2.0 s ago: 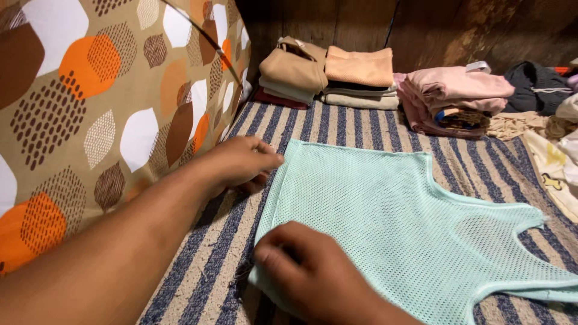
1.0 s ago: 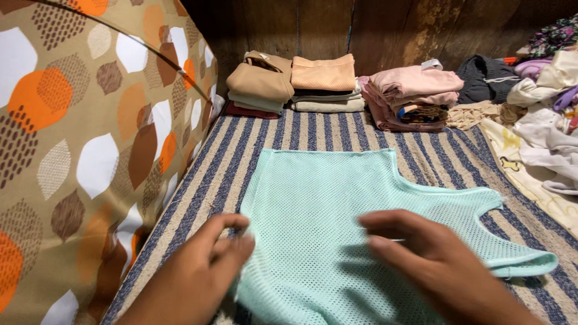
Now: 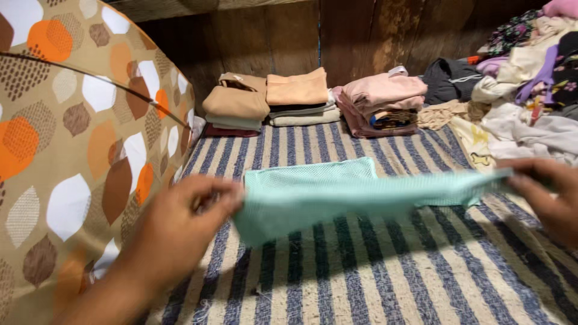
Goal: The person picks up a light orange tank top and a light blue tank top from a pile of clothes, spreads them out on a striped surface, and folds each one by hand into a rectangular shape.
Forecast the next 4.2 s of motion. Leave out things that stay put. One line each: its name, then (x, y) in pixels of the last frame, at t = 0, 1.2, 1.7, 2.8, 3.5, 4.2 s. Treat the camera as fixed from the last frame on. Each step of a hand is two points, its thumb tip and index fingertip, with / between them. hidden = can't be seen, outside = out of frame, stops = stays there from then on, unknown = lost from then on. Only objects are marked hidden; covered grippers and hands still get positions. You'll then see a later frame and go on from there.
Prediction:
light blue mesh tank top: (343, 194) (339, 186) (347, 125) (361, 102) (391, 219) (405, 203)
left hand: (232, 202)/(235, 201) (265, 190)/(260, 190) (253, 62)/(255, 71) (283, 27)/(289, 49) (327, 287)/(322, 295) (347, 251)/(330, 251)
right hand: (506, 181)/(494, 173) (367, 205)/(382, 193) (450, 74)/(442, 80) (460, 64)/(453, 71) (513, 253)/(498, 237) (352, 264)/(352, 250)

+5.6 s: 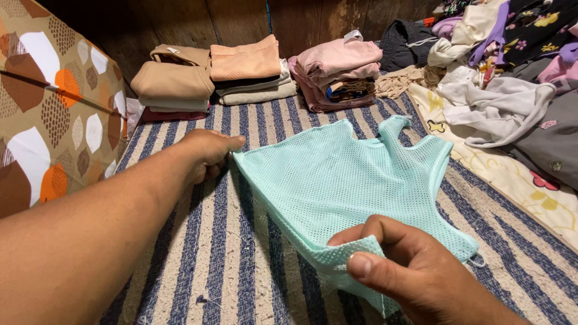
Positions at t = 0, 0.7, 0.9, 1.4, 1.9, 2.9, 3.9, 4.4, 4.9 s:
light blue mesh tank top: (352, 194) (363, 194) (361, 196) (363, 195) (377, 173) (330, 189) (327, 202) (333, 197) (334, 196)
left hand: (245, 142)/(238, 152) (253, 158)/(257, 149) (249, 163)/(250, 160) (227, 131)/(229, 135) (231, 107)/(235, 109) (228, 137)/(234, 135) (248, 190)/(238, 171) (245, 190)/(231, 171) (247, 189)/(231, 169)
right hand: (355, 248)/(360, 257) (409, 210)/(375, 203) (412, 211)/(378, 202) (435, 196)/(396, 192) (468, 160)/(454, 185) (311, 316)/(294, 305) (346, 148)/(352, 138) (399, 132)/(405, 134) (354, 136)/(358, 125)

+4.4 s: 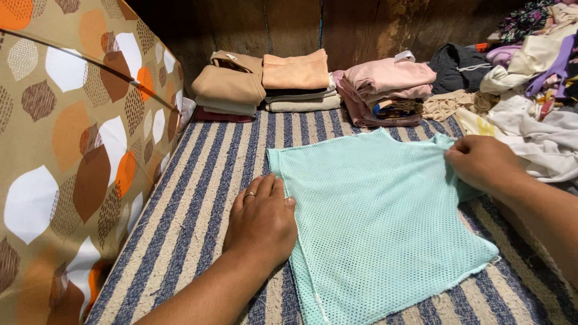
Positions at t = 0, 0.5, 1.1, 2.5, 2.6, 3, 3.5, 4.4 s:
light blue mesh tank top: (375, 217) (379, 217) (357, 219) (379, 211) (385, 214) (383, 210) (385, 227) (357, 248)
left hand: (288, 199)/(274, 178) (290, 198)/(275, 177) (336, 277)/(306, 229) (361, 289)/(337, 244) (365, 314)/(345, 283) (322, 284)/(324, 275) (304, 315)/(308, 309) outside
right hand: (446, 157)/(451, 159) (400, 157)/(404, 146) (278, 154)/(282, 148) (442, 251)/(438, 218) (455, 277)/(447, 243) (480, 272)/(461, 253) (519, 281)/(490, 267) (284, 157)/(290, 152)

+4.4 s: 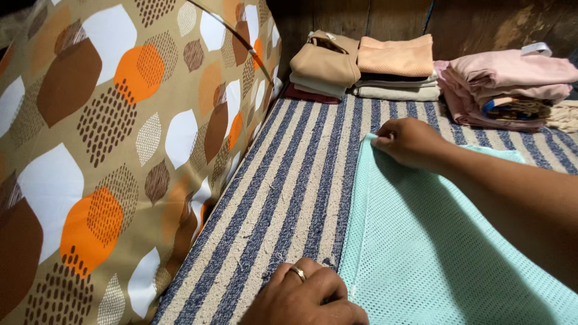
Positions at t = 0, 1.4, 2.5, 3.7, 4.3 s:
light blue mesh tank top: (456, 244) (462, 245) (467, 243) (471, 247) (481, 242)
left hand: (363, 322)/(354, 323) (442, 185)/(414, 150) (433, 177)/(401, 143) (415, 168)/(394, 137) (494, 220)/(461, 174)
right hand: (374, 143)/(379, 140) (559, 181)/(557, 164) (504, 146)/(505, 152) (480, 175)/(493, 163) outside

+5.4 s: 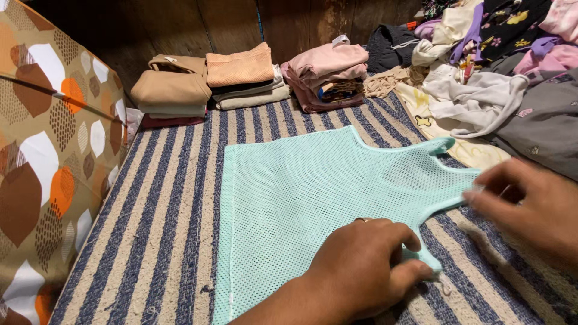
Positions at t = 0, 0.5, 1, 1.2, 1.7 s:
light blue mesh tank top: (330, 208) (327, 208) (327, 209) (324, 210) (314, 212)
left hand: (429, 276)/(411, 257) (410, 257)/(407, 254) (412, 264)/(410, 252) (403, 263)/(396, 242) (334, 205)/(325, 175)
right hand: (469, 206)/(485, 197) (433, 290)/(443, 264) (436, 288)/(428, 272) (441, 289)/(440, 279) (352, 205)/(347, 182)

